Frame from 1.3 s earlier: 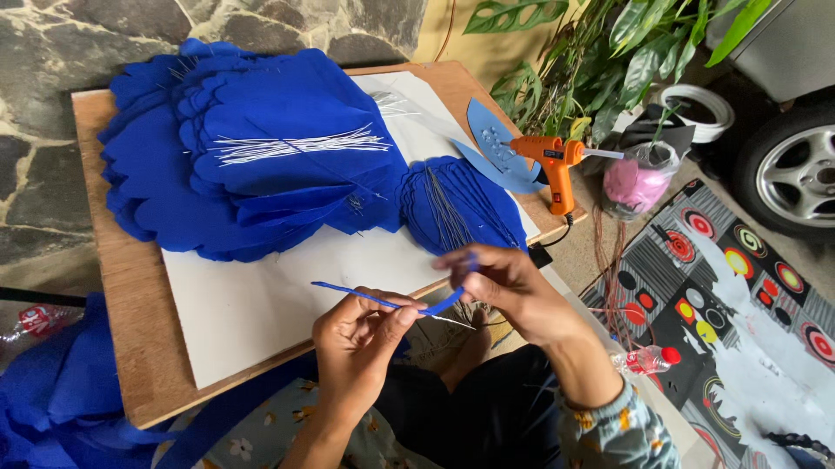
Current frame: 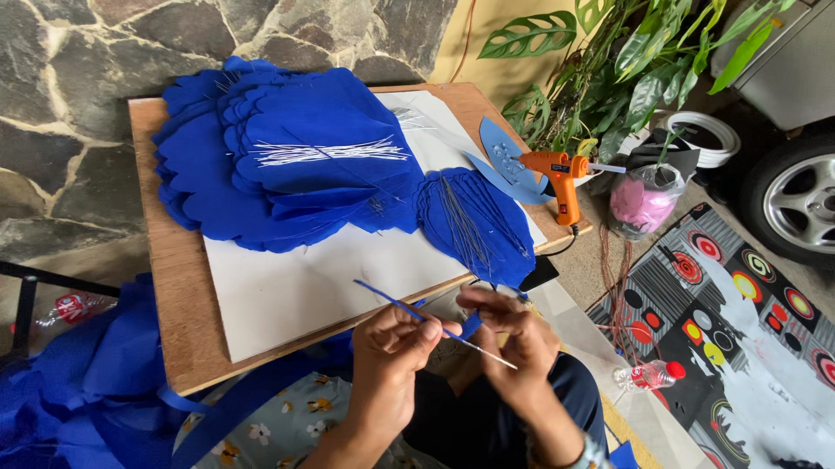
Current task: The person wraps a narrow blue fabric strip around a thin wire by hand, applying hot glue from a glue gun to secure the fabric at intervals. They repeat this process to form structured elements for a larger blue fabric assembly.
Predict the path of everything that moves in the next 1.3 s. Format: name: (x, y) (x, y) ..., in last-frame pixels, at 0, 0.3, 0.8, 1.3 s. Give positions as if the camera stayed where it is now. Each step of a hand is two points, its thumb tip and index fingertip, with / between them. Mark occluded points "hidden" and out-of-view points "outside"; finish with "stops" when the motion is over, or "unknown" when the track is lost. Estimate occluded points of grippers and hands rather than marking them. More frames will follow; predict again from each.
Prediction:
thin wire partly wrapped in blue: (433, 324) (446, 328) (419, 317) (424, 338)
narrow blue fabric strip: (470, 326) (488, 336) (482, 345) (486, 363)
right hand: (480, 321)/(493, 334) (507, 327)/(527, 348) (493, 413)/(488, 408) (515, 374)/(481, 384)

